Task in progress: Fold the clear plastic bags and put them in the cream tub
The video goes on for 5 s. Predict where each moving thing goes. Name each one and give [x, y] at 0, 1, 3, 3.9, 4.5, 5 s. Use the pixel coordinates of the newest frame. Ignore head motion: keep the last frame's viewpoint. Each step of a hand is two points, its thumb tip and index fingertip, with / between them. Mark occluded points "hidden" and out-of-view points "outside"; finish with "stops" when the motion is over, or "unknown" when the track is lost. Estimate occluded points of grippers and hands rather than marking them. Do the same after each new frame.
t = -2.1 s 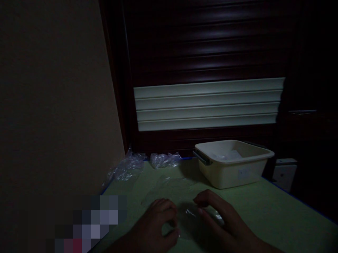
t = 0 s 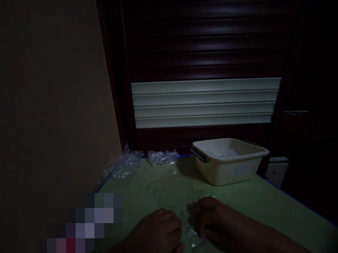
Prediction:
left hand: [180, 245]/[179, 242] [185, 249]/[179, 245] [177, 225]/[172, 233] [188, 239]/[183, 242] [192, 245]/[183, 249] unknown
right hand: [204, 231]/[202, 244] [200, 225]/[201, 230] unknown

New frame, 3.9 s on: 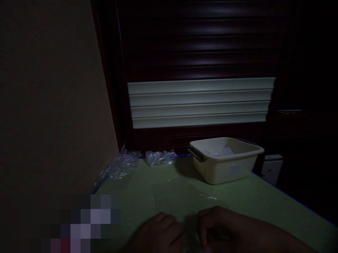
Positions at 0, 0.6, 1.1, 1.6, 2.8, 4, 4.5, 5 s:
left hand: [185, 239]/[180, 242] [189, 245]/[180, 249] unknown
right hand: outside [197, 238]/[200, 240] [194, 211]/[195, 216] [197, 235]/[191, 238] [217, 250]/[212, 251] [200, 224]/[197, 230] [196, 231]/[194, 239] [203, 214]/[206, 221]

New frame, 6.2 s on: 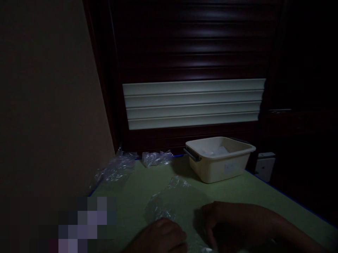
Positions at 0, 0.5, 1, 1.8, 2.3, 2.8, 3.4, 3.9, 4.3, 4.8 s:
clear plastic bag: [180, 213] [179, 213] [177, 211] [174, 209] [174, 209] [176, 209] [178, 211] [176, 208] [176, 210] [179, 210]
right hand: outside [218, 248]/[215, 250] [194, 209]/[197, 220] [185, 214]/[183, 211] [185, 205]/[178, 192] [203, 225]/[198, 221] [208, 225]/[197, 222] [198, 211]/[191, 212] [203, 220]/[196, 220] [213, 204]/[203, 200]

